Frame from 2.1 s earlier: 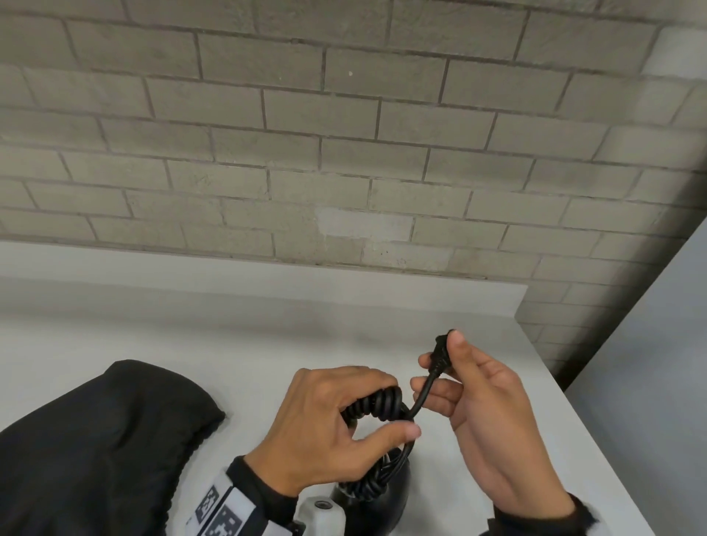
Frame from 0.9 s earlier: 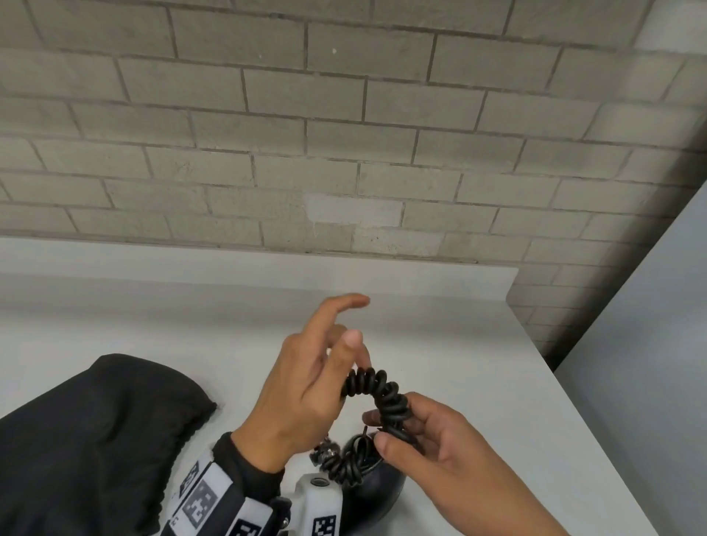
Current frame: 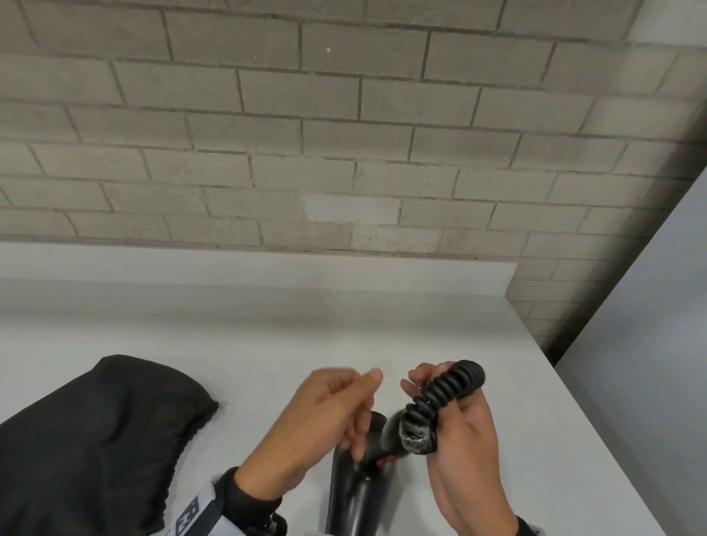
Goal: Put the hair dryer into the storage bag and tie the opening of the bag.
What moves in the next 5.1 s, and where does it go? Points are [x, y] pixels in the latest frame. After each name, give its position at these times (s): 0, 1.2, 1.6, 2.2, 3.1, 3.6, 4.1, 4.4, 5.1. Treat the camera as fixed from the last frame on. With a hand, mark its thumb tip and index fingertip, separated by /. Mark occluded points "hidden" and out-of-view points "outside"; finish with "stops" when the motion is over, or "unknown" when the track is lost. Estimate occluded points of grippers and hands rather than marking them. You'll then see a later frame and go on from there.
black hair dryer with coiled cord: [373, 459] [404, 389] [437, 381] [446, 390] [416, 386] [422, 379] [388, 396] [386, 398] [423, 510]
black drawstring storage bag: [97, 453] [97, 453] [97, 453] [97, 453] [194, 433] [251, 403] [288, 388] [298, 380] [333, 396]
left hand: [382, 373]/[372, 416] [420, 481]/[422, 434] [440, 490]/[442, 425] [345, 454]/[331, 430] [286, 410]/[296, 369] [323, 361]/[324, 319] [342, 355]/[374, 327] [347, 348]/[387, 321] [411, 462]/[449, 481]
right hand: [438, 366]/[431, 373] [442, 535]/[424, 434] [421, 458]/[404, 439] [431, 459]/[422, 453] [408, 474]/[405, 452] [415, 470]/[416, 443] [400, 506]/[395, 461] [397, 495]/[396, 470] [399, 481]/[391, 477]

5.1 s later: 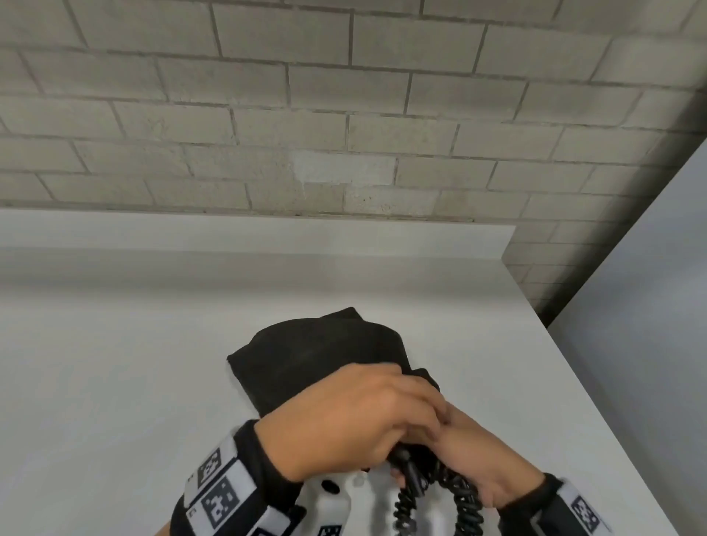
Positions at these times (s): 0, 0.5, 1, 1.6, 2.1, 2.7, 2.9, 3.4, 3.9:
black hair dryer with coiled cord: [414, 464] [389, 440] [378, 423] [382, 407] hidden hidden hidden hidden hidden
black drawstring storage bag: [320, 359] [378, 348] [383, 343] [381, 344] [380, 332] [368, 352] [368, 358] [375, 350] [373, 362]
left hand: [403, 421]/[440, 439] [352, 430]/[375, 408] [359, 454]/[366, 395] [352, 412]/[362, 388] [339, 419]/[379, 411] [347, 452]/[325, 425] [354, 484]/[325, 442] [351, 428]/[346, 428] [284, 460]/[266, 477]
right hand: [392, 439]/[384, 435] [393, 402]/[378, 403] [398, 385]/[391, 376] [375, 410]/[372, 394] [365, 389]/[364, 381] [382, 413]/[407, 423] [420, 405]/[442, 417] [424, 412]/[432, 409] [460, 454]/[459, 460]

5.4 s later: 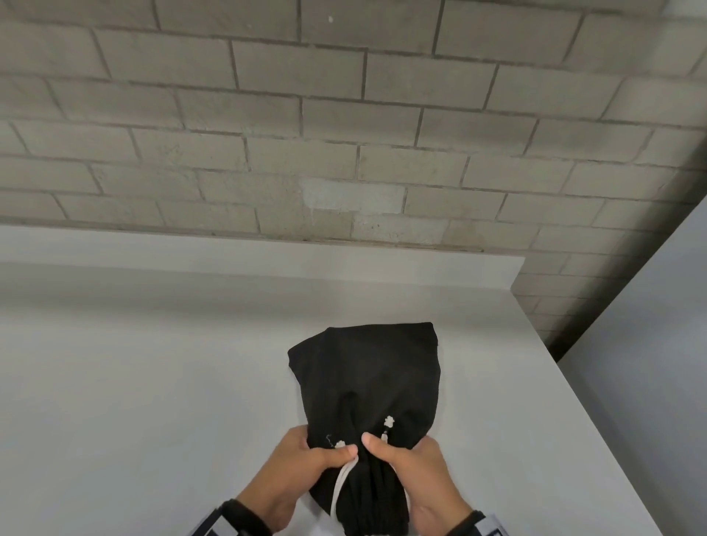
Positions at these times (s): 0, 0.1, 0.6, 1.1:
black drawstring storage bag: [368, 403] [368, 409] [313, 350] [266, 308]
left hand: [364, 457]/[348, 438] [361, 465]/[354, 440] [300, 381]/[302, 364] [252, 334]/[255, 325]
right hand: [355, 445]/[378, 432] [349, 456]/[362, 436] [296, 372]/[308, 356] [248, 325]/[264, 320]

